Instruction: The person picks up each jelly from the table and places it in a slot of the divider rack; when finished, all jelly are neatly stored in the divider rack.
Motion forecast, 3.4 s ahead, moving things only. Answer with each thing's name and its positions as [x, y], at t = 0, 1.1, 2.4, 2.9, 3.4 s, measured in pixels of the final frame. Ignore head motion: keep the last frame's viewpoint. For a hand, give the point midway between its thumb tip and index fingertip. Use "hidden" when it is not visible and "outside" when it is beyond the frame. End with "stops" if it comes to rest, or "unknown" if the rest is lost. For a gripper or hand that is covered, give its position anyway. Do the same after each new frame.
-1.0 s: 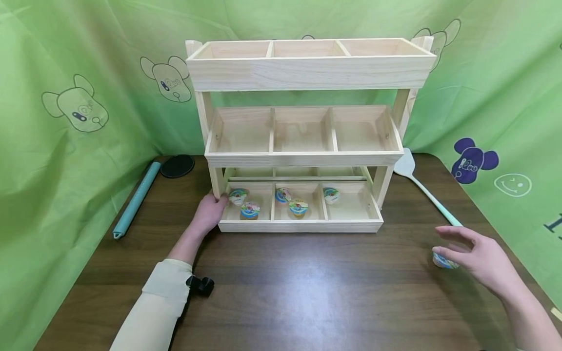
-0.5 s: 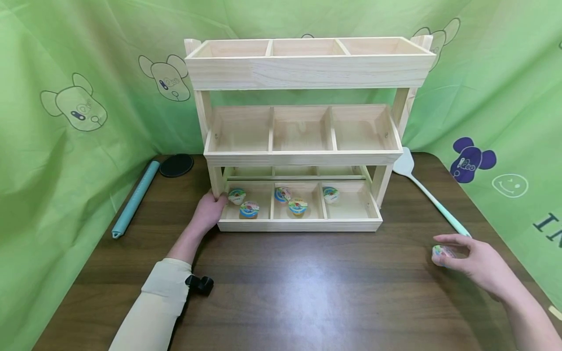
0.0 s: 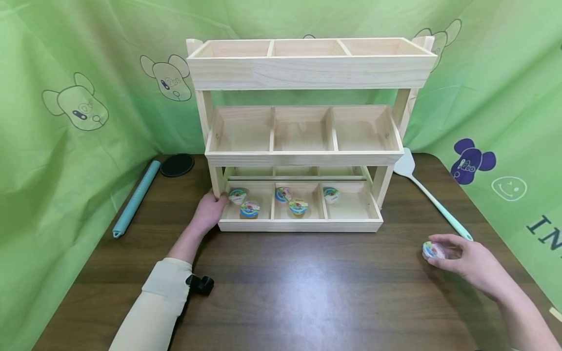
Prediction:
small jelly cup with colorful lid: [433, 252] [401, 223] [354, 204] [348, 205] [345, 207]
right hand: [436, 252] [403, 222] [357, 205] [351, 207] [349, 209]

